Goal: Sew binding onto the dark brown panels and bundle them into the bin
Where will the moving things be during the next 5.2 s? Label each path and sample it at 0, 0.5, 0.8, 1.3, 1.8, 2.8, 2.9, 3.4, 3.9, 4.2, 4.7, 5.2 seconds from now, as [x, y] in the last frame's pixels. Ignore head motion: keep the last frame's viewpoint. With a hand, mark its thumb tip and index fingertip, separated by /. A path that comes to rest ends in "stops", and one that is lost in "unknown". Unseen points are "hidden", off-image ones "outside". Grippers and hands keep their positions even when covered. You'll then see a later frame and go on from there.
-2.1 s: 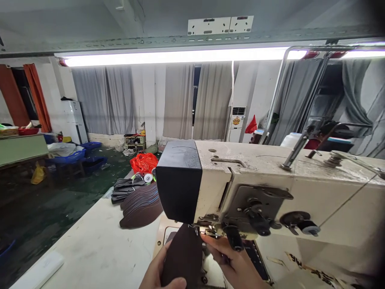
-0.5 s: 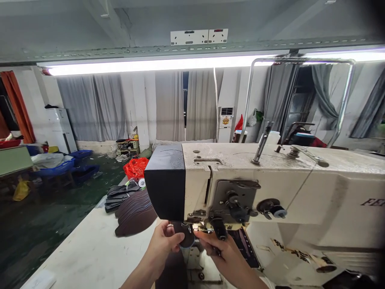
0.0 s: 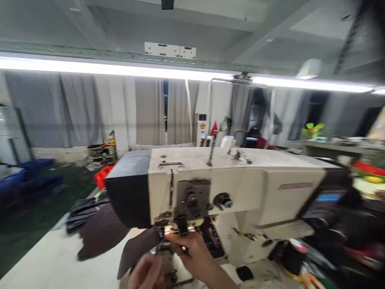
dark brown fabric panel: [138, 246] [140, 258] [140, 266] [147, 262] [137, 256] [146, 234] [146, 234] [140, 230] [110, 225] [102, 228] [100, 235] [100, 235]

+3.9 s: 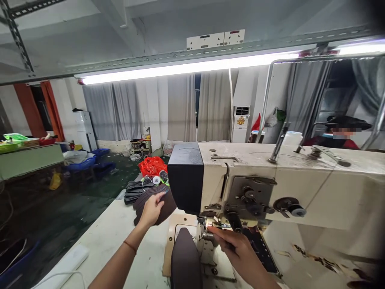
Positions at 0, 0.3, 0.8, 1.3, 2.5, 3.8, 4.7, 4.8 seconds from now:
dark brown fabric panel: [160, 206] [152, 207] [152, 211] stops
dark brown fabric panel: [185, 261] [185, 261] [191, 265] [199, 256] [196, 242] [201, 232] [174, 232] [195, 232]
left hand: [165, 204]/[167, 197] [153, 213]/[156, 206] [189, 251]/[182, 227] [202, 237]/[200, 236] [203, 258]/[199, 237] [201, 246]/[196, 222] [210, 240]/[204, 245] [196, 222]/[191, 228]

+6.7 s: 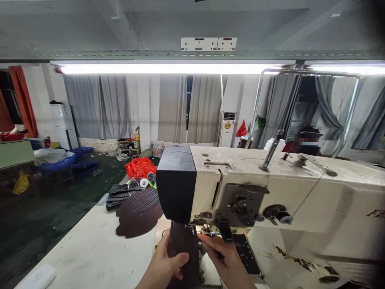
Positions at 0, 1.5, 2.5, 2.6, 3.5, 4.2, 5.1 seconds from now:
dark brown fabric panel: [183, 250] hidden [136, 219] stops
dark brown fabric panel: [178, 288] [178, 288] outside outside [181, 255] [178, 245] [188, 249]

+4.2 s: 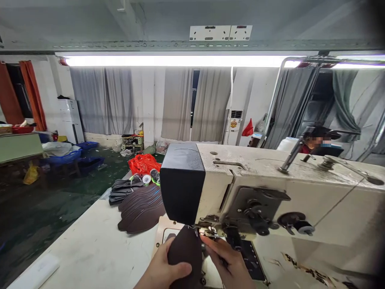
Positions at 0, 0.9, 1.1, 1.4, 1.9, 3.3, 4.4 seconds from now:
dark brown fabric panel: [185, 258] [194, 258] [193, 257] [191, 241] [161, 239] [193, 268] [189, 239]
left hand: [194, 267]/[190, 248] [197, 251]/[191, 240] [197, 261]/[191, 244] [191, 249]/[190, 236] [194, 240]/[188, 240] [195, 267]/[189, 245] [195, 241]/[183, 225]

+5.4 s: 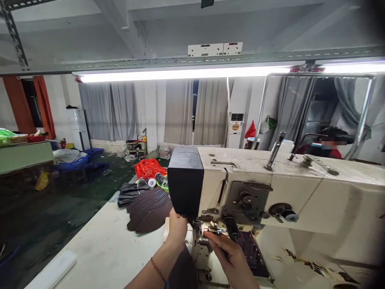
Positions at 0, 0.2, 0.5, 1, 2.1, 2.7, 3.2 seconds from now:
dark brown fabric panel: [176, 211] [156, 210] [147, 210] [147, 214] stops
dark brown fabric panel: [182, 271] [182, 271] [182, 271] [188, 269] [197, 254] [201, 238] [204, 231]
left hand: [186, 207]/[187, 203] [162, 212]/[163, 204] [154, 220]/[156, 210] [189, 275]/[177, 243] [200, 237]/[196, 235] [198, 271]/[194, 250] [200, 244]/[195, 233]

